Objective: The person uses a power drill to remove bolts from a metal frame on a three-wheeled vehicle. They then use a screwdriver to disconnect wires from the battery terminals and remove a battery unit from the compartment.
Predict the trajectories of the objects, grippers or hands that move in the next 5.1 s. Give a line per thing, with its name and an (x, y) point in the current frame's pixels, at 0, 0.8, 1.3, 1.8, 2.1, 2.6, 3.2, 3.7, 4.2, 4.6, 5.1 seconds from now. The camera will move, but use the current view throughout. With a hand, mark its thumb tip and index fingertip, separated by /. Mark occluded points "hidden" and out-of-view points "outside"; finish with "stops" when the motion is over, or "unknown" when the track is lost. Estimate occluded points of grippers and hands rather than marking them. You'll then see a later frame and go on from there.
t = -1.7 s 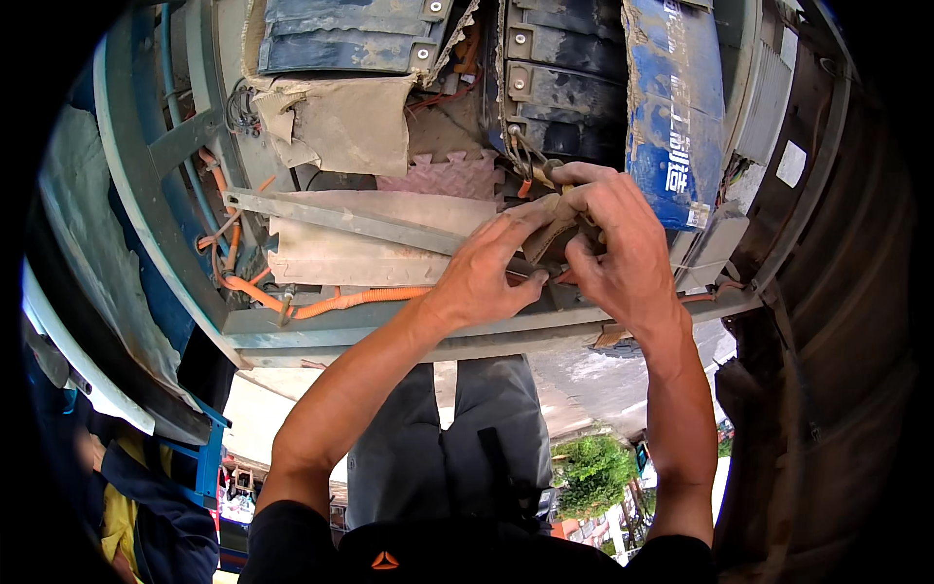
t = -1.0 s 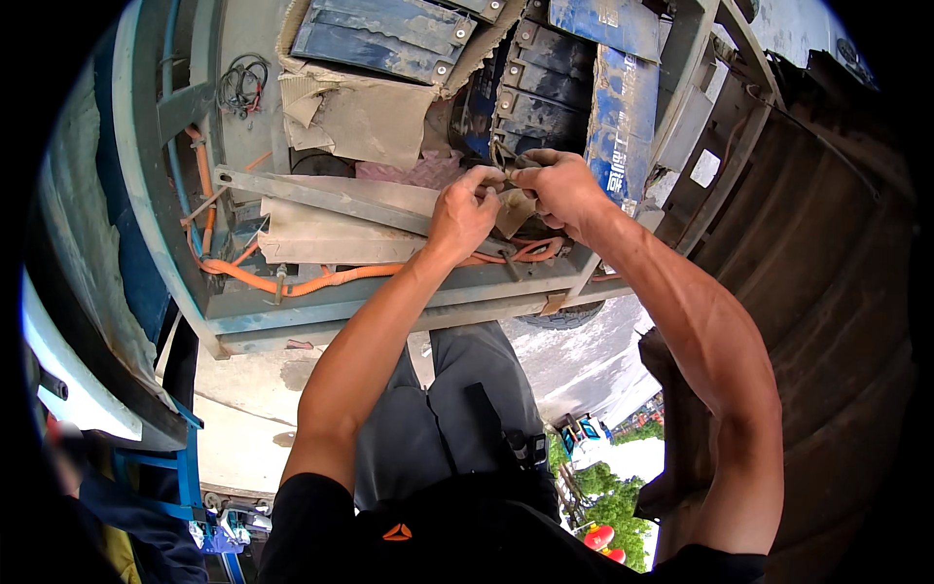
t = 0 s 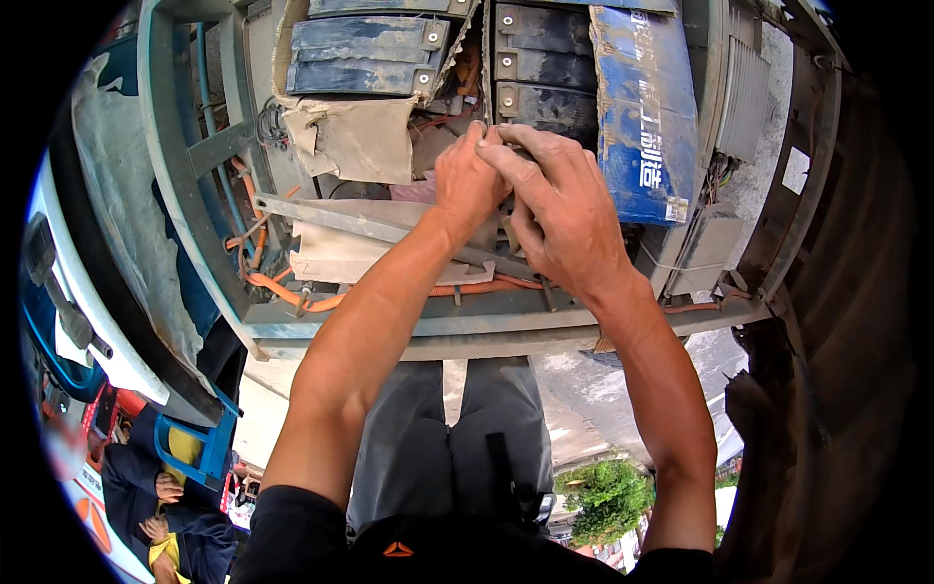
black and yellow screwdriver: hidden hidden hidden (551, 157) (559, 185) (569, 252) (442, 263) (267, 349) (130, 372) (113, 363) (113, 363)
long blue cardboard strip with white lettering: (644, 117) (644, 117) (644, 117) (644, 117) (644, 117) (644, 117) (644, 117) (644, 117) (644, 117) (645, 120) (363, 245)
left hand: (510, 161)/(501, 138) (507, 158)/(499, 139) (508, 156)/(501, 139) (509, 155)/(503, 144) (513, 159)/(510, 146) (417, 232)/(413, 218) (267, 162)/(260, 155) (264, 343)/(277, 326) (134, 367)/(138, 365) (127, 395)/(111, 388) (350, 333)/(354, 284)
right hand: (511, 181)/(508, 155) (528, 191)/(524, 159) (523, 180)/(520, 153) (535, 185)/(515, 150) (549, 216)/(525, 183) (606, 274)/(624, 239) (470, 278)/(482, 256) (324, 382)/(309, 348) (663, 159)/(675, 132) (666, 153)/(683, 145) (430, 336)/(433, 284)

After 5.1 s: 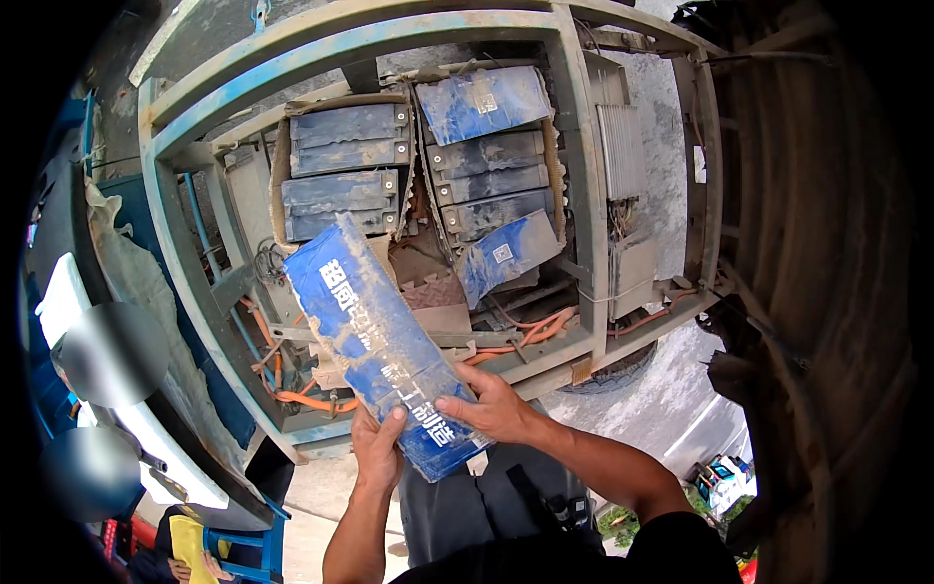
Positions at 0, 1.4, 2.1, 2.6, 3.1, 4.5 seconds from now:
long blue cardboard strip with white lettering: (382, 347) (293, 344) (293, 344) hidden hidden hidden
short brown and blue cardboard box flap: (508, 255) (518, 306) (524, 317) (524, 317) hidden hidden
left hand: (390, 407)/(380, 377) (372, 472)/(359, 456) (415, 537)/(419, 519) (410, 561)/(415, 556) outside (205, 572)/(205, 569)
right hand: (444, 393)/(436, 362) (497, 332)/(494, 316) (419, 525)/(414, 519) (418, 565)/(426, 562) (392, 567)/(389, 559) (223, 525)/(227, 525)

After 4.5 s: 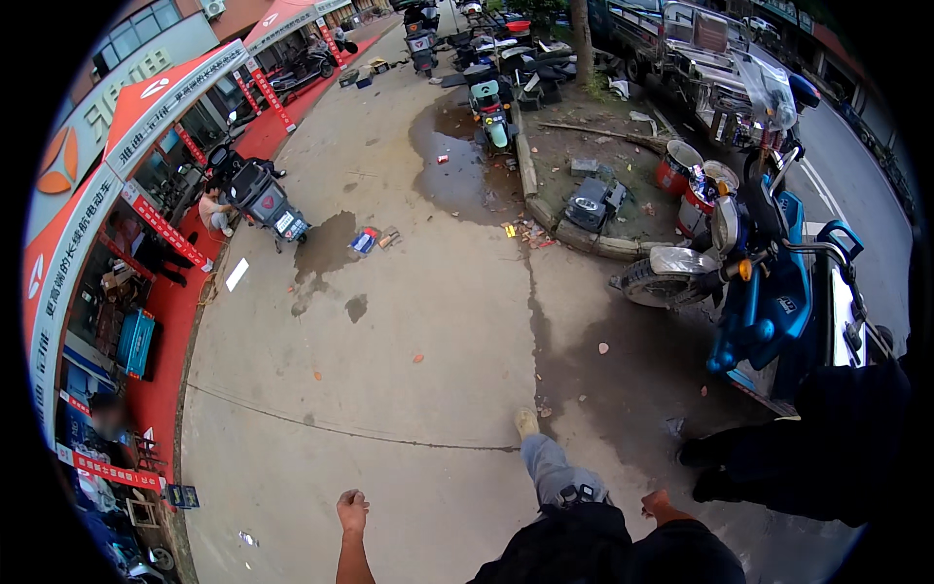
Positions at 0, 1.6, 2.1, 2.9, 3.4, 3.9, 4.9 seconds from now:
left hand: (365, 497)/(365, 495) (341, 188)/(339, 193) (286, 88)/(278, 89) (366, 69)/(366, 70) (374, 70)/(375, 73) (415, 43)/(415, 45) (476, 40)/(480, 36)
right hand: (642, 498)/(641, 502) (396, 104)/(396, 106) (418, 109)/(417, 112) (424, 79)/(422, 80) (421, 49)/(422, 51) (451, 41)/(452, 44) (478, 53)/(483, 56)

